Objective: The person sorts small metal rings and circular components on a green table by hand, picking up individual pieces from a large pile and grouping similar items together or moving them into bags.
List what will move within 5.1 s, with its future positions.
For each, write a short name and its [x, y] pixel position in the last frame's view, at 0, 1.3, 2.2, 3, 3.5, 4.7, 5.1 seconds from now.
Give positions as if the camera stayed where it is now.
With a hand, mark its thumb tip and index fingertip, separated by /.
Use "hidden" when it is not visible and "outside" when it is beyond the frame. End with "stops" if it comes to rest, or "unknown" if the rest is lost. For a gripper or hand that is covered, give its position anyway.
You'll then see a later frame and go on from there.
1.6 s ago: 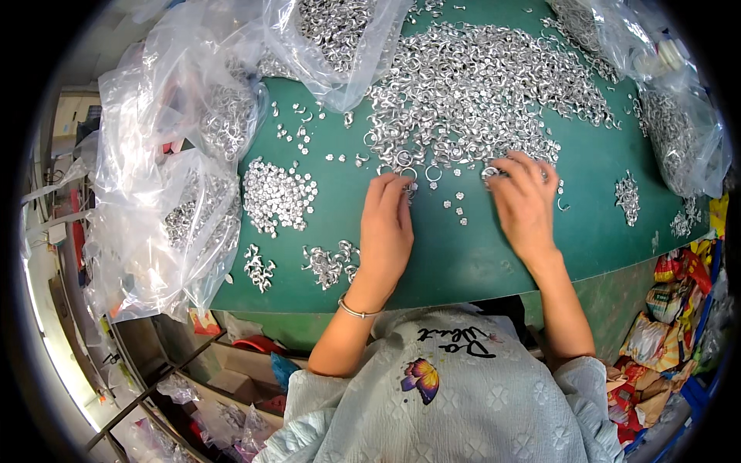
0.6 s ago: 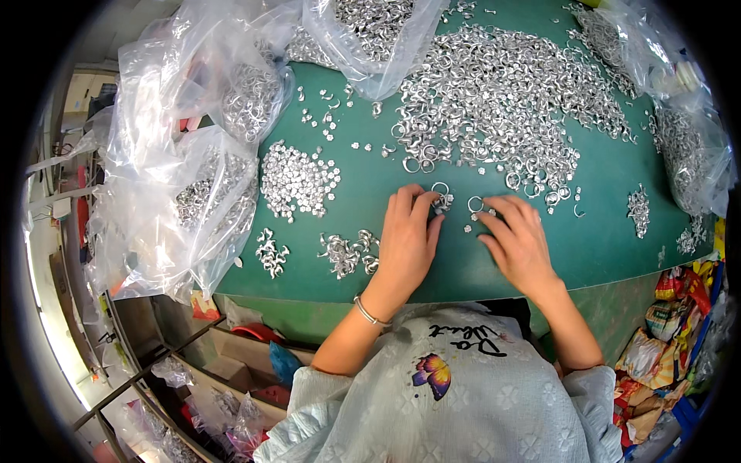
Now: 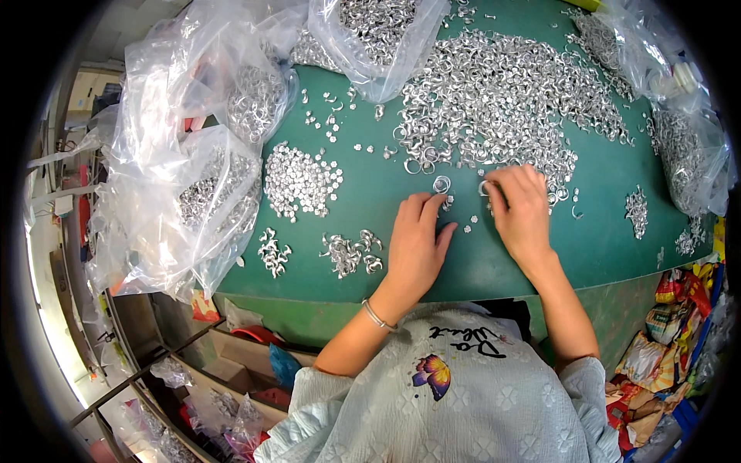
silver metal ring: [485, 188] [471, 195] [471, 195] [471, 195] hidden hidden hidden
left hand: [442, 218]/[441, 197] [422, 212]/[421, 198] [456, 260]/[450, 224] [459, 257]/[483, 241] [405, 244]/[417, 228] [362, 169]/[354, 153] [351, 161]/[348, 147]
right hand: [488, 188]/[488, 182] [481, 240]/[483, 225] [466, 235]/[466, 230] [677, 239]/[681, 235] [458, 223]/[446, 206] [422, 168]/[413, 148] [475, 160]/[474, 143]

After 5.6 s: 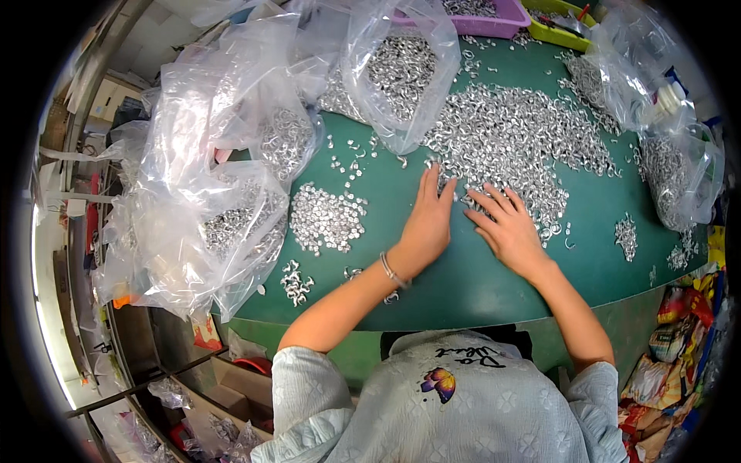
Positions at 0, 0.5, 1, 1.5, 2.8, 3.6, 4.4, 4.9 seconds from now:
handful of curved metal pieces: hidden hidden [532, 228] hidden [584, 240] [578, 246] [580, 248] [557, 241]
left hand: [441, 213]/[452, 180] [465, 252]/[466, 233] [450, 236]/[455, 214] [448, 245]/[452, 221] [435, 214]/[436, 202] [523, 249]/[522, 234] [513, 242]/[514, 236] [507, 247]/[504, 231]
right hand: [481, 229]/[471, 211] [534, 199]/[529, 186] [534, 236]/[534, 226] [510, 228]/[508, 221] [587, 212]/[577, 214] [582, 228]/[580, 228] [573, 233]/[567, 232] [562, 239]/[562, 237]

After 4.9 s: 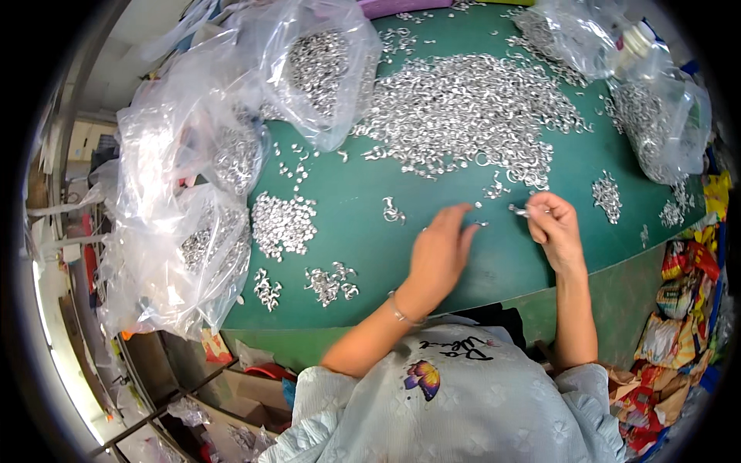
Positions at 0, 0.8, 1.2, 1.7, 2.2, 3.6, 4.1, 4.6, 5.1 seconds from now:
handful of curved metal pieces: [523, 212] [497, 193] hidden hidden hidden [508, 147] [526, 152] hidden hidden
handful of curved metal pieces: [393, 211] [393, 211] [399, 211] [388, 215] [408, 227] hidden hidden hidden hidden
left hand: [468, 226]/[461, 209] [412, 241]/[400, 218] [401, 215]/[391, 202] [385, 204]/[394, 200] [422, 205]/[427, 190] [445, 148]/[440, 133] [448, 132]/[441, 124] [435, 185]/[434, 174] [433, 226]/[428, 207]
right hand: [529, 209]/[529, 207] [469, 192]/[476, 191] [476, 178]/[468, 191] [522, 158]/[538, 155] [500, 189]/[499, 183] [486, 143]/[487, 140] [522, 114]/[517, 129] [488, 196]/[484, 193] [485, 208]/[488, 191]

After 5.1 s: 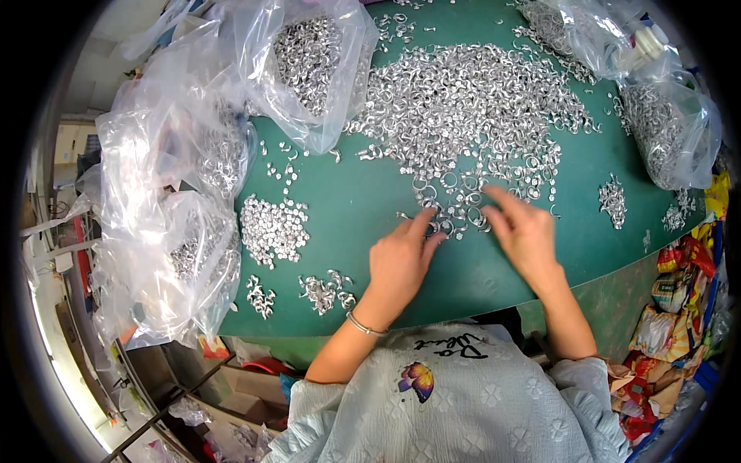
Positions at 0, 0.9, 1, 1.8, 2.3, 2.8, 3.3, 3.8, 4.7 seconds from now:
left hand: [432, 230]/[426, 211] [404, 219]/[433, 211] [399, 220]/[436, 205] [368, 233]/[381, 208] [408, 133]/[401, 100] [422, 228]/[425, 192] [422, 237]/[423, 214] [446, 259]/[452, 237] [460, 273]/[464, 254]
right hand: [487, 212]/[490, 194] [506, 205]/[487, 210] [499, 210]/[476, 206] [683, 122]/[670, 127] [674, 106]/[682, 94] [477, 217]/[471, 193] [490, 241]/[488, 218] [496, 265]/[494, 250] [496, 259]/[505, 235]

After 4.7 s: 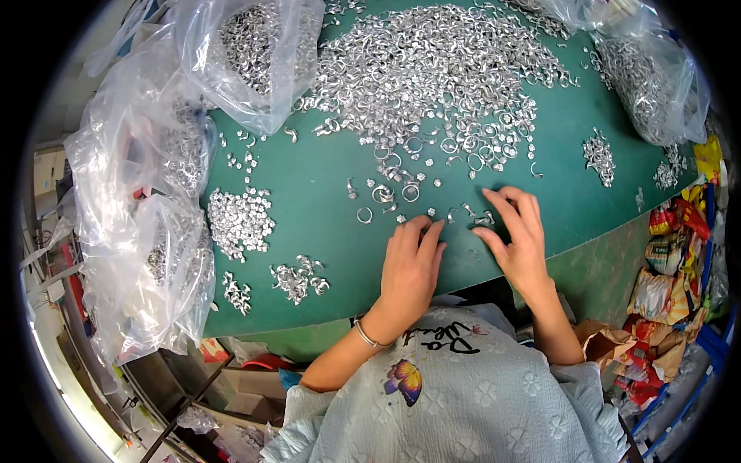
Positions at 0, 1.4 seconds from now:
left hand: [439, 245]/[441, 225] [351, 234]/[345, 209]
right hand: [477, 227]/[485, 200] [428, 207]/[438, 199]

